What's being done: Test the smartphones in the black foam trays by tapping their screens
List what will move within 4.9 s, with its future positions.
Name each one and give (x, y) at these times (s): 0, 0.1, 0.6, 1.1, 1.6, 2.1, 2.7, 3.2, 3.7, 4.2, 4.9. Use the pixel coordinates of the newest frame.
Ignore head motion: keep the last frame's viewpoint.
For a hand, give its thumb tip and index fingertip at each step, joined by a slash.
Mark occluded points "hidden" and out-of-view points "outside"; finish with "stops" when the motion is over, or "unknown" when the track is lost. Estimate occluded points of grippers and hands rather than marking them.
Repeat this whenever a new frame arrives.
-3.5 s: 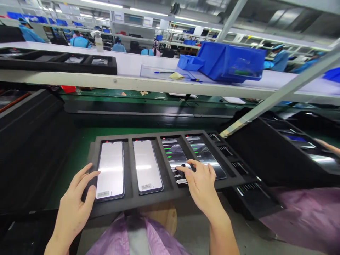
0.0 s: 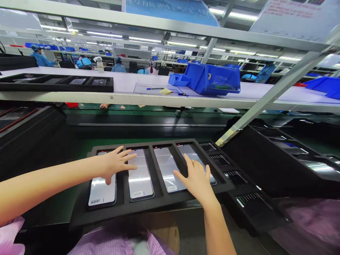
left hand: (104, 182)/(137, 169) (105, 183)/(138, 169) (104, 174)/(107, 155) (95, 192)/(83, 171) (93, 189)/(81, 171) (91, 192)/(89, 175) (91, 191)/(89, 170) (92, 186)/(85, 169) (91, 181)/(82, 167) (94, 192)/(83, 172) (95, 190)/(85, 171)
right hand: (176, 169)/(186, 155) (176, 170)/(185, 156) (208, 182)/(201, 175) (208, 190)/(200, 183) (181, 196)/(174, 183) (136, 206)/(133, 195) (144, 193)/(138, 185) (176, 189)/(167, 182) (208, 184)/(200, 179) (227, 194)/(212, 185) (183, 195)/(171, 189)

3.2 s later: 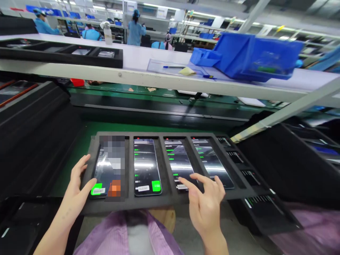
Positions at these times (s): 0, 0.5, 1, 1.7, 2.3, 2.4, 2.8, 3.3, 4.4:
left hand: (95, 174)/(88, 155) (94, 170)/(85, 153) (96, 181)/(85, 158) (97, 180)/(88, 158) (92, 179)/(89, 157) (93, 177)/(88, 153) (101, 160)/(94, 138) (95, 177)/(88, 152) (95, 168)/(88, 150)
right hand: (189, 189)/(177, 179) (228, 188)/(215, 179) (252, 204)/(230, 188) (196, 197)/(181, 187) (149, 195)/(144, 182) (153, 188)/(148, 179) (152, 170)/(151, 162) (160, 183)/(151, 178) (197, 169)/(191, 161)

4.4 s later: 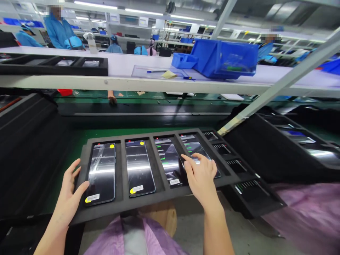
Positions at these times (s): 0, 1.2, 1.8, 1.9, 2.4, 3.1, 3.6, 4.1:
left hand: (88, 175)/(79, 158) (86, 173)/(75, 157) (91, 188)/(101, 177) (92, 187)/(102, 179) (129, 178)/(136, 174) (81, 186)/(96, 185) (76, 192)/(93, 192) (82, 168)/(91, 163)
right hand: (185, 163)/(181, 157) (217, 162)/(201, 162) (217, 166)/(201, 162) (214, 165)/(199, 163) (184, 166)/(172, 168) (213, 167)/(198, 167) (210, 168)/(194, 170) (215, 159)/(208, 156)

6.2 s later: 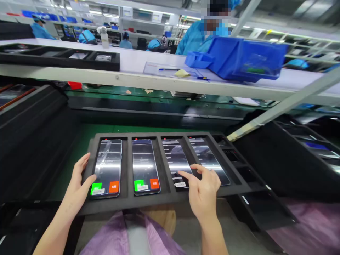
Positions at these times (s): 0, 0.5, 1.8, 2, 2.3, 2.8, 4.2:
left hand: (94, 170)/(89, 154) (94, 169)/(87, 152) (95, 181)/(88, 159) (93, 182)/(88, 159) (95, 179)/(88, 156) (93, 176)/(87, 156) (101, 182)/(83, 156)
right hand: (192, 177)/(178, 172) (222, 177)/(209, 170) (158, 198)/(147, 185) (151, 193)/(141, 185) (161, 186)/(150, 178) (187, 183)/(177, 175) (231, 192)/(215, 179)

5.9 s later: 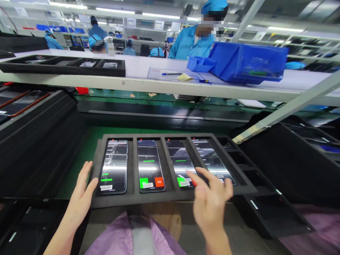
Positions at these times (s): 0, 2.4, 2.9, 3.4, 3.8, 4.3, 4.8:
smartphone with white label: hidden hidden (208, 156) (195, 160) (195, 159) (196, 161) (194, 157)
left hand: (95, 176)/(92, 162) (253, 133)/(249, 131) (129, 169)/(134, 166) (122, 164)/(121, 169) (122, 162)/(121, 169) (121, 162)/(124, 165) (140, 163)/(142, 158)
right hand: (202, 186)/(190, 172) (317, 239)/(315, 240) (203, 162)/(204, 160) (198, 153)/(202, 156) (198, 153)/(201, 155) (200, 152)/(200, 154) (197, 153)/(202, 153)

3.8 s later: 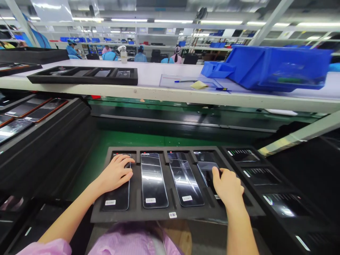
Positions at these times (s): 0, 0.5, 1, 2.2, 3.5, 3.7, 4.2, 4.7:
left hand: (132, 173)/(130, 179) (131, 173)/(133, 175) (150, 176)/(152, 170) (154, 176)/(158, 173) (106, 169)/(107, 159) (108, 183)/(106, 163) (106, 197)/(106, 168) (107, 190)/(103, 168)
right hand: (215, 168)/(218, 171) (217, 167)/(217, 169) (213, 169)/(219, 168) (207, 177)/(197, 173) (205, 181)/(207, 173) (174, 188)/(166, 178) (162, 197)/(152, 192) (173, 199)/(161, 193)

